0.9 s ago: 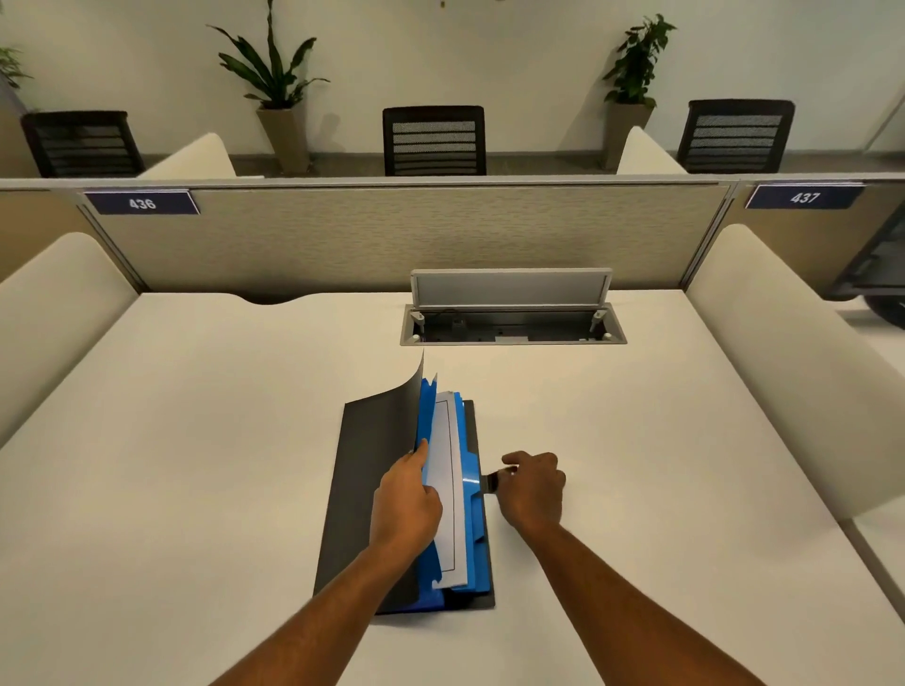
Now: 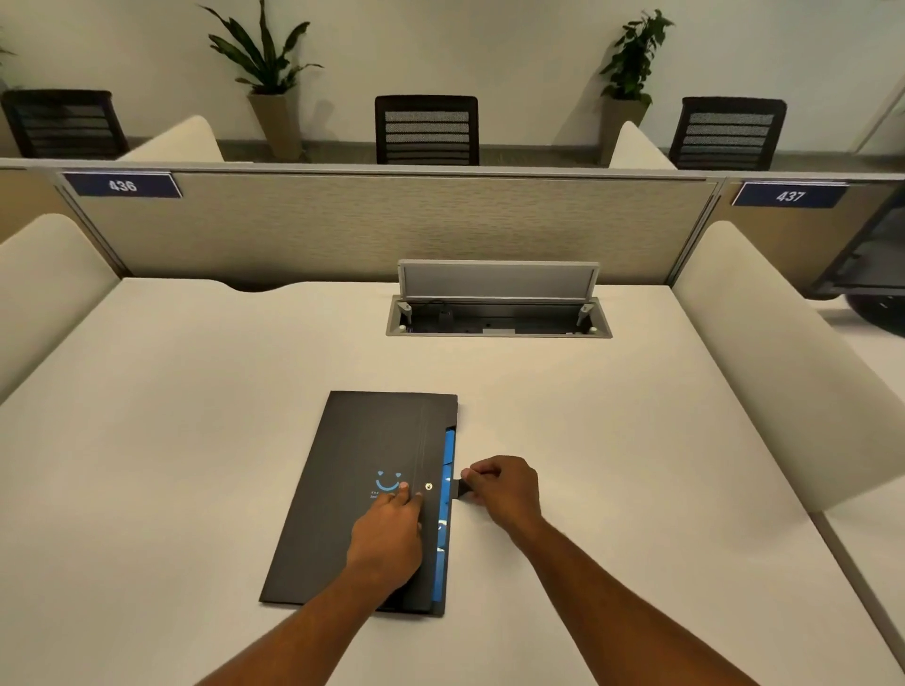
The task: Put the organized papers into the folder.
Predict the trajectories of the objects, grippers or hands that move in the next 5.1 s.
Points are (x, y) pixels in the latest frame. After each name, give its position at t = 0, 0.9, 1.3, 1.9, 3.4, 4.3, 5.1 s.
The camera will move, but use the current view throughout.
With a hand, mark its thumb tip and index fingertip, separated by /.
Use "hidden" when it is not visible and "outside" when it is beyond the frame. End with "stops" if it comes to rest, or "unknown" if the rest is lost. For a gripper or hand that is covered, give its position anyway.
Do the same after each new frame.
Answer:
black folder with blue dividers and smiley logo: (371, 495) (369, 498) (368, 496) (375, 495) (314, 373) (325, 332) (326, 333)
left hand: (423, 519)/(419, 487) (415, 530)/(410, 484) (415, 530)/(412, 485) (326, 499)/(297, 486) (260, 383)/(258, 367) (284, 333)/(271, 329) (286, 332)/(271, 331)
right hand: (462, 473)/(465, 474) (433, 503)/(431, 483) (427, 504)/(429, 489) (453, 488)/(459, 489) (373, 382)/(381, 364) (370, 337)/(385, 332) (372, 336)/(386, 333)

